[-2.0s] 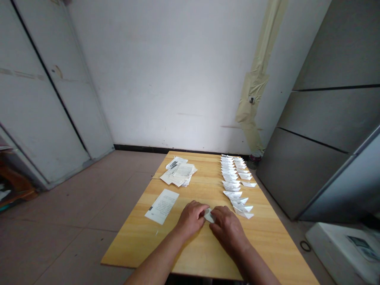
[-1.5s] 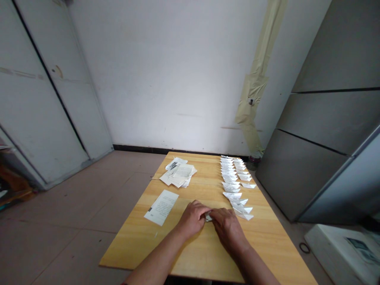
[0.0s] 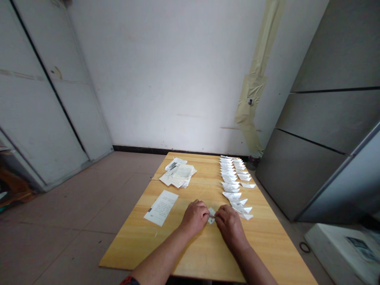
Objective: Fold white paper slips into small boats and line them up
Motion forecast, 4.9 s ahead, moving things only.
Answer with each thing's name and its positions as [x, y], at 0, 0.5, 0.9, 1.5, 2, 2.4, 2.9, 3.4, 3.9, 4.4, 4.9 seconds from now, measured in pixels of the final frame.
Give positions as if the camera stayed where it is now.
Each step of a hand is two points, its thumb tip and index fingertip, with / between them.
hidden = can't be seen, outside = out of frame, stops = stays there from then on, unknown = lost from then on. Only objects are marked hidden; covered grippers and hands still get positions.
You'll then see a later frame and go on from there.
left hand: [206, 213]/[209, 219] [205, 212]/[207, 216] [204, 211]/[206, 214] [206, 211]/[205, 213] [208, 211]/[205, 213] [208, 211]/[205, 212] [208, 211]/[205, 213] [207, 211]/[205, 211] [205, 211]/[205, 211] [199, 211]/[204, 211] [211, 223]/[215, 222]

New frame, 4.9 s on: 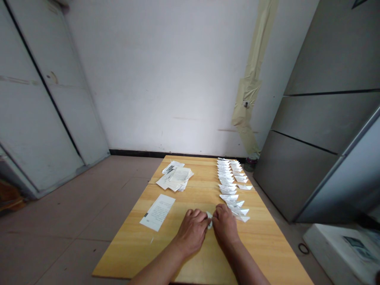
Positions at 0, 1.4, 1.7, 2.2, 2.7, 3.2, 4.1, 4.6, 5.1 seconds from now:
small folded white paper slip: [210, 219] [210, 220] [209, 220] [210, 219] [207, 220] [210, 219] [207, 208] [206, 214] [206, 222]
left hand: [208, 226]/[212, 226] [205, 227]/[211, 226] [205, 227]/[210, 226] [205, 228]/[211, 225] [203, 226]/[209, 227] [208, 217]/[211, 219] [207, 208]/[202, 207] [199, 215]/[203, 213] [197, 222]/[203, 226]
right hand: [219, 215]/[215, 217] [221, 220]/[215, 218] [216, 215]/[215, 216] [216, 210]/[214, 214] [219, 220]/[210, 219] [214, 219]/[209, 222] [214, 214]/[215, 207] [211, 214]/[211, 223] [209, 227]/[209, 231]

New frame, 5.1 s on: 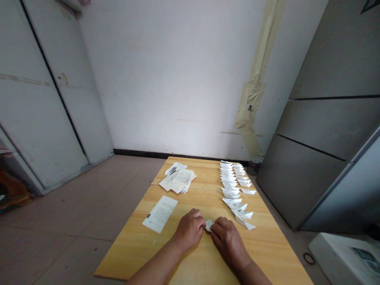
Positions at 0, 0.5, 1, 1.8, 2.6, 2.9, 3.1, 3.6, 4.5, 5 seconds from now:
left hand: [200, 225]/[205, 229] [202, 223]/[204, 228] [203, 220]/[203, 223] [204, 221]/[203, 221] [204, 219]/[204, 222] [204, 220]/[203, 222] [204, 220]/[204, 223] [194, 218]/[199, 219] [204, 233]/[208, 234] [204, 233]/[208, 232]
right hand: [212, 231]/[212, 236] [217, 226]/[216, 234] [217, 224]/[216, 230] [218, 224]/[215, 229] [220, 227]/[214, 231] [215, 233]/[208, 233] [215, 236]/[207, 236] [215, 236]/[206, 235] [221, 245]/[212, 243] [215, 234]/[204, 230]

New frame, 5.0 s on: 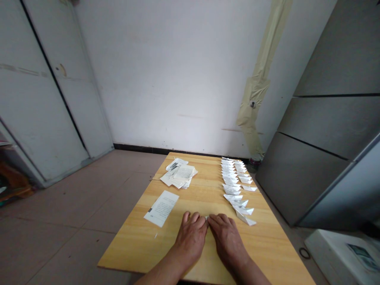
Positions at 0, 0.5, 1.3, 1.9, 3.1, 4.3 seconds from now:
right hand: [216, 229]/[205, 225] [217, 230]/[206, 223] [217, 230]/[207, 221] [213, 232]/[205, 227] [217, 236]/[209, 233] [218, 236]/[210, 234]

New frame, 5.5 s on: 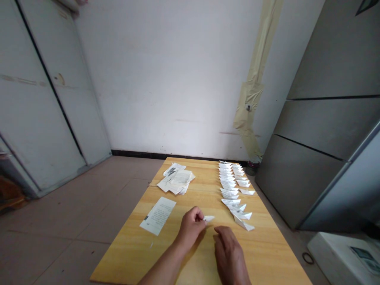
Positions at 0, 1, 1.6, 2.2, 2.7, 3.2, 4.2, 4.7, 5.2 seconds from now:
small folded white paper slip: [208, 219] [210, 221] [211, 222] [210, 224] [210, 227] [210, 231] [207, 228] [208, 229] [211, 234]
left hand: [206, 223]/[202, 222] [204, 230]/[204, 231] [205, 233]/[205, 235] [209, 234]/[211, 224] [211, 237]/[209, 231] [205, 240]/[207, 237] [208, 233]/[207, 229] [208, 232]/[208, 231] [211, 237]/[204, 243]
right hand: [217, 237]/[211, 232] [208, 225]/[210, 222] [210, 230]/[212, 226] [210, 233]/[215, 228] [210, 236]/[215, 230] [214, 239]/[218, 239] [207, 232]/[210, 227] [209, 228]/[213, 232] [210, 229]/[216, 237]

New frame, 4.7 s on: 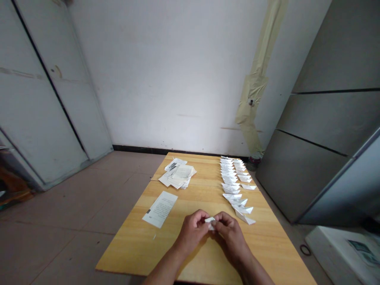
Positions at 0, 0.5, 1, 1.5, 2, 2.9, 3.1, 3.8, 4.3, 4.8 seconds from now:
left hand: [210, 225]/[209, 224] [213, 230]/[206, 236] [210, 225]/[204, 229] [213, 224]/[205, 227] [213, 227]/[206, 229] [204, 223]/[208, 231] [207, 227]/[207, 237] [204, 238]/[211, 235] stops
right hand: [212, 221]/[215, 225] [213, 222]/[218, 230] [211, 219]/[216, 226] [211, 220]/[213, 223] [212, 220]/[215, 225] [214, 224]/[213, 231] [214, 226]/[214, 235] [213, 240]/[208, 242] [223, 231]/[212, 227] [221, 230]/[208, 227]

